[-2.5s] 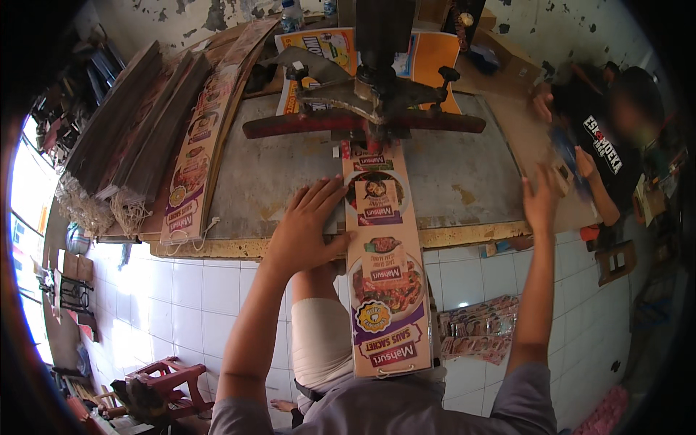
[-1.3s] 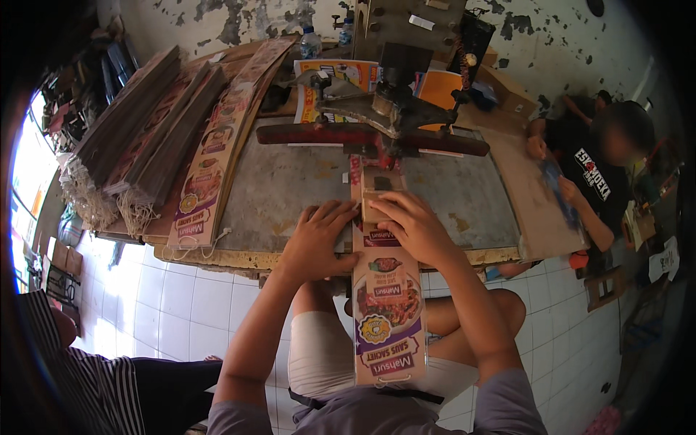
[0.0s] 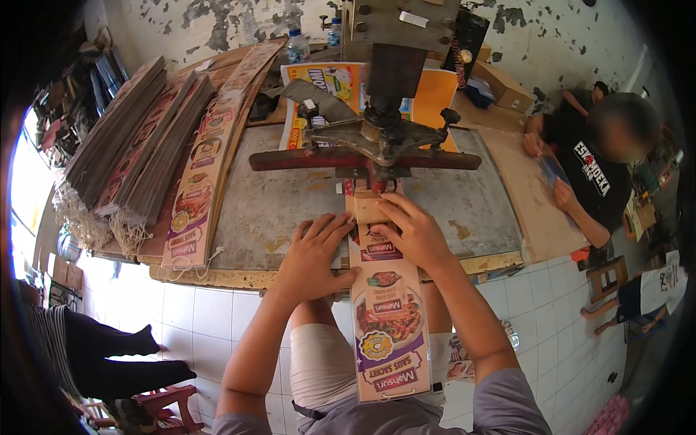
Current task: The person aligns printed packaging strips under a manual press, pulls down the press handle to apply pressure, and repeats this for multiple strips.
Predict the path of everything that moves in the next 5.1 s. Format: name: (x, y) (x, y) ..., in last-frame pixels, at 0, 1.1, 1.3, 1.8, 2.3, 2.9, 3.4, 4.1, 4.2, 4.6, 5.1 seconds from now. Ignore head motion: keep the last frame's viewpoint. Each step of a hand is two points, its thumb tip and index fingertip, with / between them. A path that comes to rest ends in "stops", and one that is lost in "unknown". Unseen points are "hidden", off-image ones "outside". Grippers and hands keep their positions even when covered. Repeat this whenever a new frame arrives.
small wooden block jig: (372, 203) (374, 205) (374, 205) (374, 205) (376, 204) (502, 221) (547, 212) stops
left hand: (354, 271)/(351, 224) (352, 256)/(337, 224) (352, 256)/(339, 220) (352, 255)/(339, 219) (352, 270)/(352, 220) (300, 315)/(289, 294) (291, 294)/(266, 277) stops
right hand: (378, 226)/(382, 205) (404, 217)/(400, 192) (405, 217)/(401, 192) (405, 217)/(400, 191) (393, 233)/(396, 209) (504, 246)/(515, 228) (540, 228)/(556, 219) (493, 271)/(499, 248) stops

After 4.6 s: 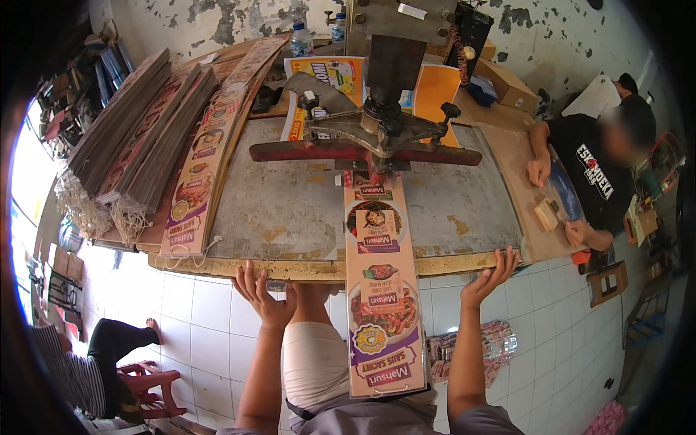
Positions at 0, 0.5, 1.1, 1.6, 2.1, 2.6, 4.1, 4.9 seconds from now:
left hand: (286, 282)/(264, 270) (286, 281)/(262, 270) (285, 280)/(262, 270) (286, 281)/(262, 270) (285, 281)/(263, 271) (285, 281)/(263, 271) (287, 290)/(264, 270) (354, 339)/(338, 298)
right hand: (489, 270)/(498, 250) (489, 270)/(498, 250) (490, 271)/(498, 250) (489, 271)/(498, 250) (489, 272)/(498, 251) (490, 271)/(498, 251) (486, 273)/(494, 256) (419, 315)/(426, 287)

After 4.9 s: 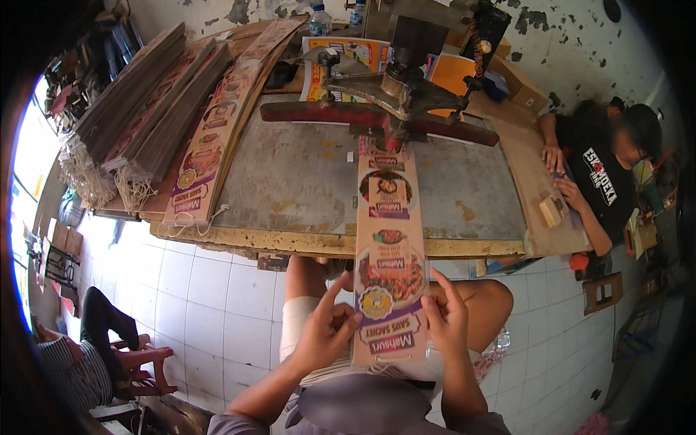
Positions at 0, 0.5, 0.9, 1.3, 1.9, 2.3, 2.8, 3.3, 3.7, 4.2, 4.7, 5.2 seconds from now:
printed Mahsuri packaging strip: (389, 237) (382, 205) stops
small wooden block jig: (551, 210) (551, 210) (551, 210) (551, 210) (551, 210) (551, 210) (551, 210) (553, 206) (542, 207) (391, 210) (385, 176) (385, 172)
left hand: (355, 317)/(341, 274) (353, 269)/(346, 240) (352, 267)/(345, 239) (345, 268)/(344, 240) (348, 270)/(344, 242) (344, 266)/(342, 240) (344, 266)/(342, 239) (348, 256)/(353, 220) (357, 257)/(359, 222) stops
right hand: (421, 297)/(430, 269) (416, 250)/(421, 232) (415, 249)/(419, 230) (414, 251)/(418, 234) (413, 251)/(417, 237) (413, 251)/(417, 236) (413, 249)/(417, 236) (545, 213)/(555, 200) (538, 219)/(545, 203) (398, 253)/(391, 222) (390, 210)/(380, 186) (388, 205)/(379, 182)

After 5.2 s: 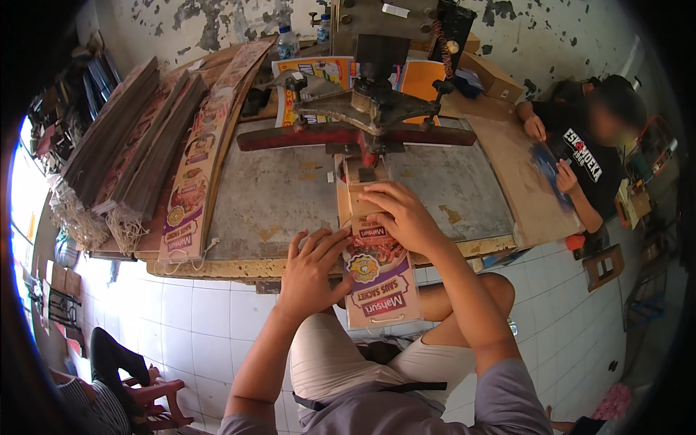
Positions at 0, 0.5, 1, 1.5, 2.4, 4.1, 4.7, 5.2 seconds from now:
left hand: (351, 274)/(346, 240) (352, 275)/(346, 241) (327, 208)/(327, 181) (346, 271)/(348, 240) (349, 276)/(352, 248) (329, 213)/(332, 190) stops
right hand: (374, 220)/(363, 198) (370, 216)/(361, 192) (370, 215)/(361, 191) (369, 215)/(361, 192) (371, 213)/(369, 193) (392, 204)/(391, 182) stops

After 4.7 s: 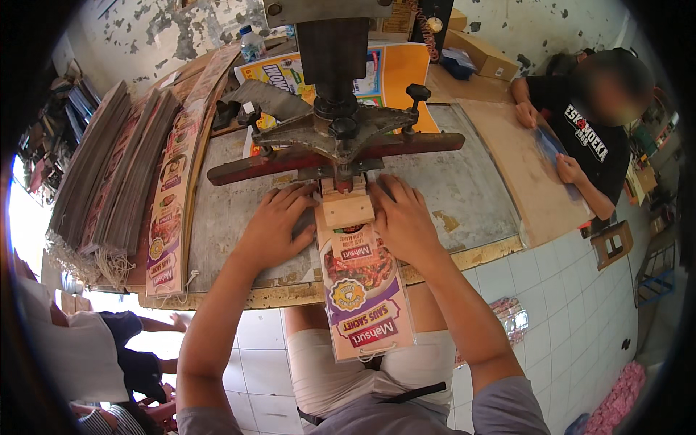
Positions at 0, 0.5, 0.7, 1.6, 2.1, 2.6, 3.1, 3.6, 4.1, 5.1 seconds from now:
small wooden block jig: (347, 203) (347, 203) (347, 203) (377, 270) (549, 185) (543, 189) stops
left hand: (310, 230)/(313, 204) (314, 228)/(315, 202) (314, 228)/(315, 203) (331, 326)/(324, 295) (267, 307)/(237, 293) (268, 299)/(234, 297) stops
right hand: (379, 211)/(375, 183) (382, 210)/(376, 181) (381, 210)/(377, 182) (401, 293)/(402, 263) (546, 195)/(553, 187) (512, 238)/(515, 219) (502, 258)/(507, 233) stops

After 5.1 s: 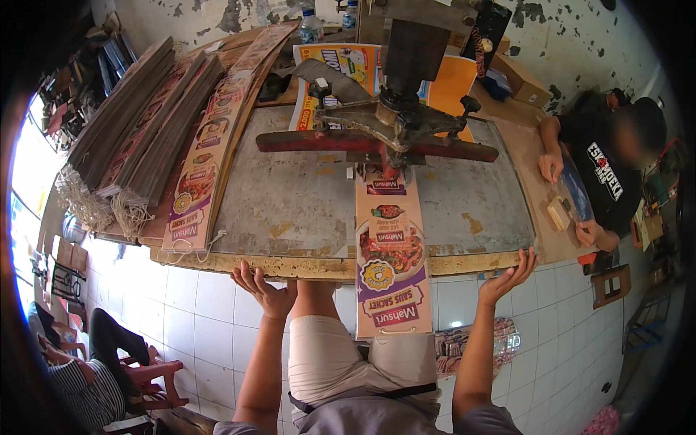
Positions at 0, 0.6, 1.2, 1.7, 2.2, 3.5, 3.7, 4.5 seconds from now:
printed Mahsuri packaging strip: (389, 224) (389, 224) (389, 224) (388, 225) (389, 216) (390, 205) (382, 199) (386, 197)
left hand: (287, 272)/(254, 265) (287, 272)/(254, 265) (281, 279)/(260, 263) (315, 201)/(313, 183) (343, 135)/(340, 125) (340, 128)/(336, 119) (333, 128)/(330, 119) (340, 126)/(336, 117)
right hand: (514, 268)/(522, 249) (514, 269)/(523, 248) (496, 290)/(504, 261) (392, 336)/(403, 296) (396, 329)/(404, 290) (408, 298)/(412, 259) (400, 291)/(406, 251) (392, 286)/(398, 247)

